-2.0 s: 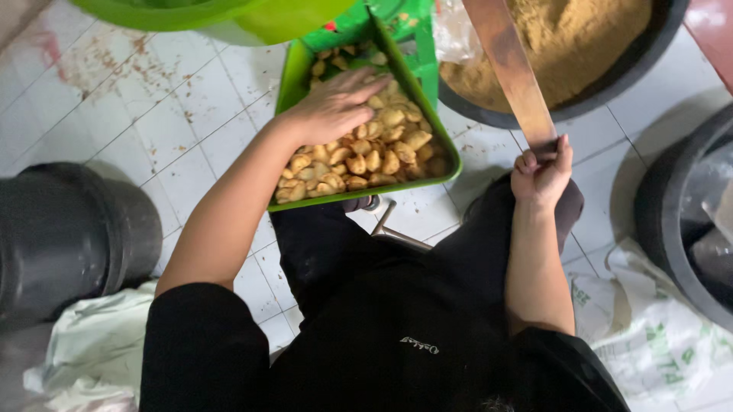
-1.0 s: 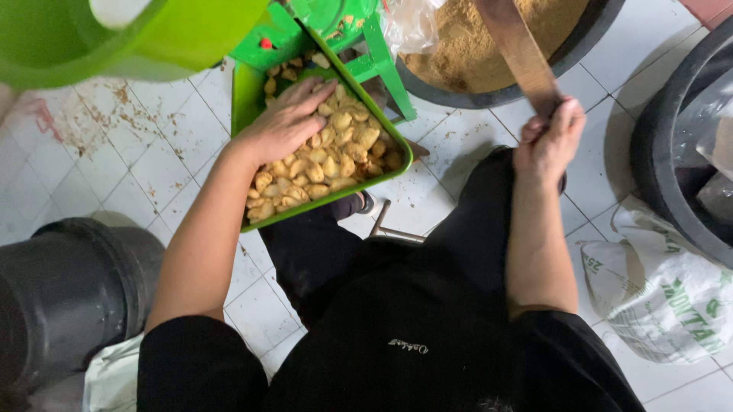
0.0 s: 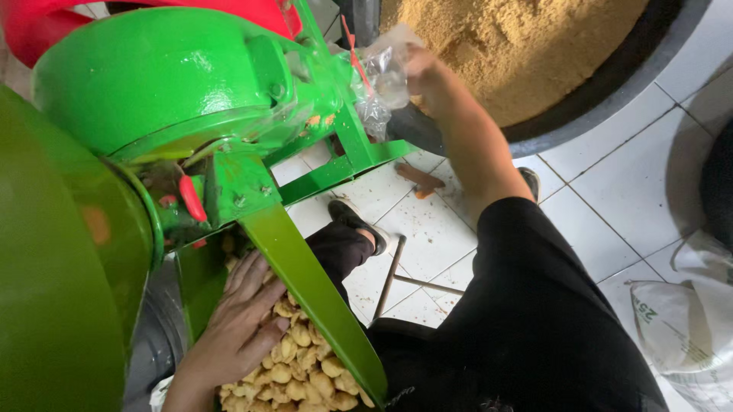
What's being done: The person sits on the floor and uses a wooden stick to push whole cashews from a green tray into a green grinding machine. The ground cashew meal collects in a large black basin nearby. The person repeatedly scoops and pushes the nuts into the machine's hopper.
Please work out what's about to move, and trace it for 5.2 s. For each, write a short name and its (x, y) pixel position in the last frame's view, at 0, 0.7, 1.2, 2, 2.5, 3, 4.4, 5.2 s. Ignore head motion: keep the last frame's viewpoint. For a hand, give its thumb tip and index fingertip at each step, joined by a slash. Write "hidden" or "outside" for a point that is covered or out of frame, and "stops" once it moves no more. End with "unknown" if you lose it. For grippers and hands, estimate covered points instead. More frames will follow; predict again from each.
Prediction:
flat wooden stick: (472, 72) (456, 52) (454, 60) (508, 78) (586, 74) (536, 155) outside outside
left hand: (279, 320)/(287, 265) (279, 318)/(285, 263) (283, 313)/(292, 261) (276, 319)/(285, 270) (269, 289)/(280, 246) (286, 271)/(297, 226) (310, 259)/(315, 209) (304, 265)/(312, 226)
right hand: (400, 35)/(400, 40) (528, 18)/(525, 25) (505, 41)/(503, 47) (591, 97)/(590, 111) (622, 128)/(625, 118) outside outside outside

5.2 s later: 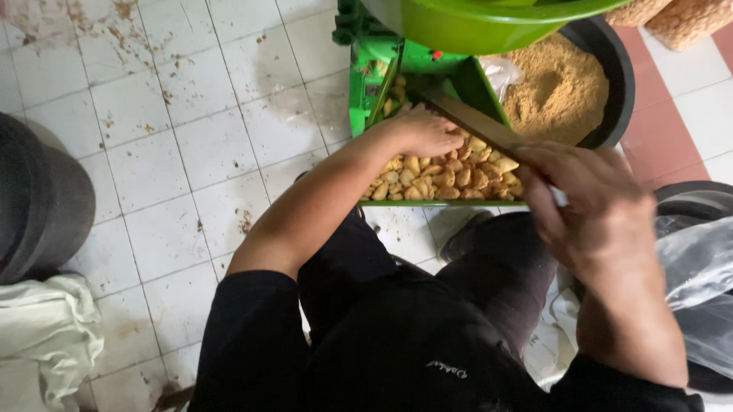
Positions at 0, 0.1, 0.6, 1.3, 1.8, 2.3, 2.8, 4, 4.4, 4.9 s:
flat wooden stick: (483, 126) (487, 126) (614, 141) (539, 156) (517, 169) (516, 170) (517, 167) (534, 157) stops
left hand: (464, 137)/(459, 126) (457, 137)/(447, 142) (462, 143)/(468, 123) (452, 141)/(464, 119) (450, 140)/(460, 122) (449, 139)/(460, 119) (442, 141)/(456, 121) (442, 147)/(464, 127) stops
right hand: (523, 162)/(523, 151) (537, 173)/(542, 164) (697, 217)/(687, 213) (560, 185)/(553, 184) (543, 181)/(534, 180) (540, 180)/(531, 179) (540, 180)/(533, 181) (551, 176)/(544, 177) stops

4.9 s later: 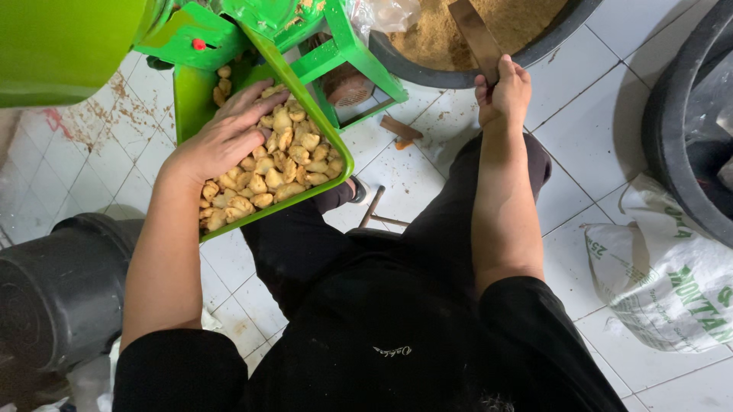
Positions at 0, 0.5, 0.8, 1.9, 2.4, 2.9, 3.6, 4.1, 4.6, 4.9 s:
flat wooden stick: (478, 41) (476, 43) (475, 44) (472, 51) (469, 53) (469, 51) (478, 43) outside outside outside
left hand: (262, 136)/(284, 97) (261, 137)/(283, 98) (262, 138)/(283, 98) (268, 136)/(288, 97) (270, 135)/(288, 98) (269, 135)/(288, 98) (273, 133)/(292, 95) (277, 139)/(292, 102) (293, 131)/(304, 103) (292, 125)/(305, 96)
right hand: (510, 56)/(500, 59) (507, 58)/(498, 61) (507, 58)/(499, 62) (504, 64)/(497, 67) (501, 67)/(497, 72) (503, 67)/(496, 70) (529, 60)/(520, 64) outside outside unknown

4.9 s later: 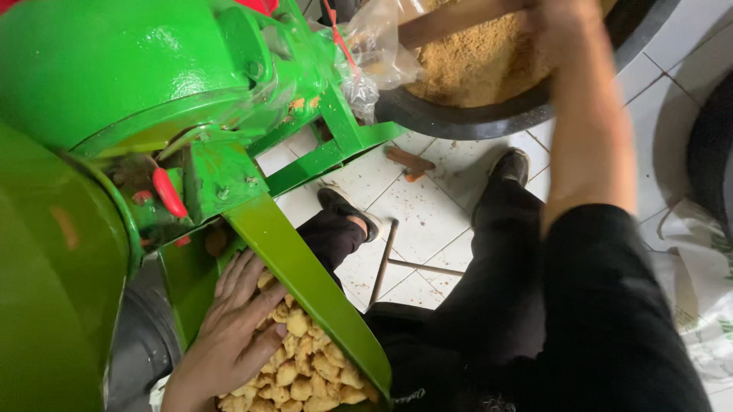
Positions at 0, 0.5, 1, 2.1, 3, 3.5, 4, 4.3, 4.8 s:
flat wooden stick: (441, 39) (412, 35) (543, 25) (575, 69) outside outside outside outside outside
left hand: (279, 324)/(288, 274) (282, 329)/(291, 279) (274, 336)/(282, 290) (267, 336)/(280, 285) (296, 260)/(305, 213) (304, 264)/(310, 213) (296, 271)/(300, 211) (290, 275)/(296, 217) (282, 288)/(295, 233)

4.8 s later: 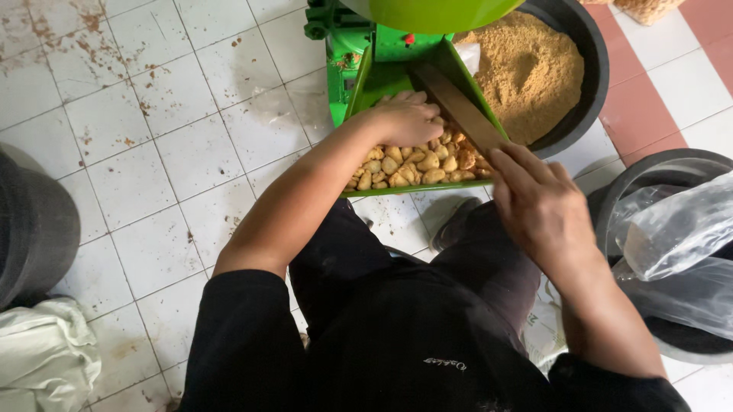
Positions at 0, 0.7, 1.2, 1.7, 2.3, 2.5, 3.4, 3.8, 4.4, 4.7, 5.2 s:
flat wooden stick: (462, 111) (463, 111) (464, 114) (460, 117) (446, 108) (452, 113) (497, 131) (467, 109) stops
right hand: (499, 178)/(498, 154) (492, 176)/(493, 147) (493, 180)/(496, 149) (507, 184)/(507, 153) (468, 158)/(468, 130) (487, 172)/(488, 142) (538, 189)/(538, 159) (489, 165)/(493, 137) (477, 157)/(484, 131) (477, 157)/(484, 132) (484, 162)/(488, 135)

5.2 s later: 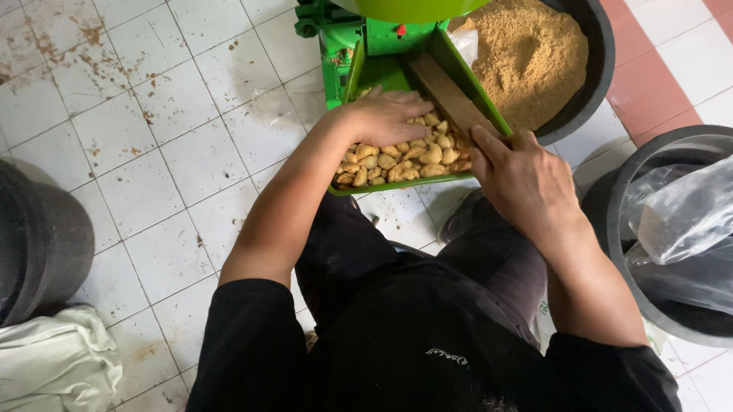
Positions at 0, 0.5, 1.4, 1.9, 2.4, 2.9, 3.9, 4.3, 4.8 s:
flat wooden stick: (451, 98) (440, 98) (443, 100) (470, 120) (544, 129) (532, 132) (506, 124) (474, 114) (471, 114)
right hand: (475, 154)/(478, 126) (463, 143)/(464, 117) (470, 144)/(470, 119) (511, 174)/(514, 149) (623, 191)/(619, 174) (596, 163)/(594, 143) (555, 166)/(565, 148) (517, 160)/(524, 142) (511, 160)/(515, 139)

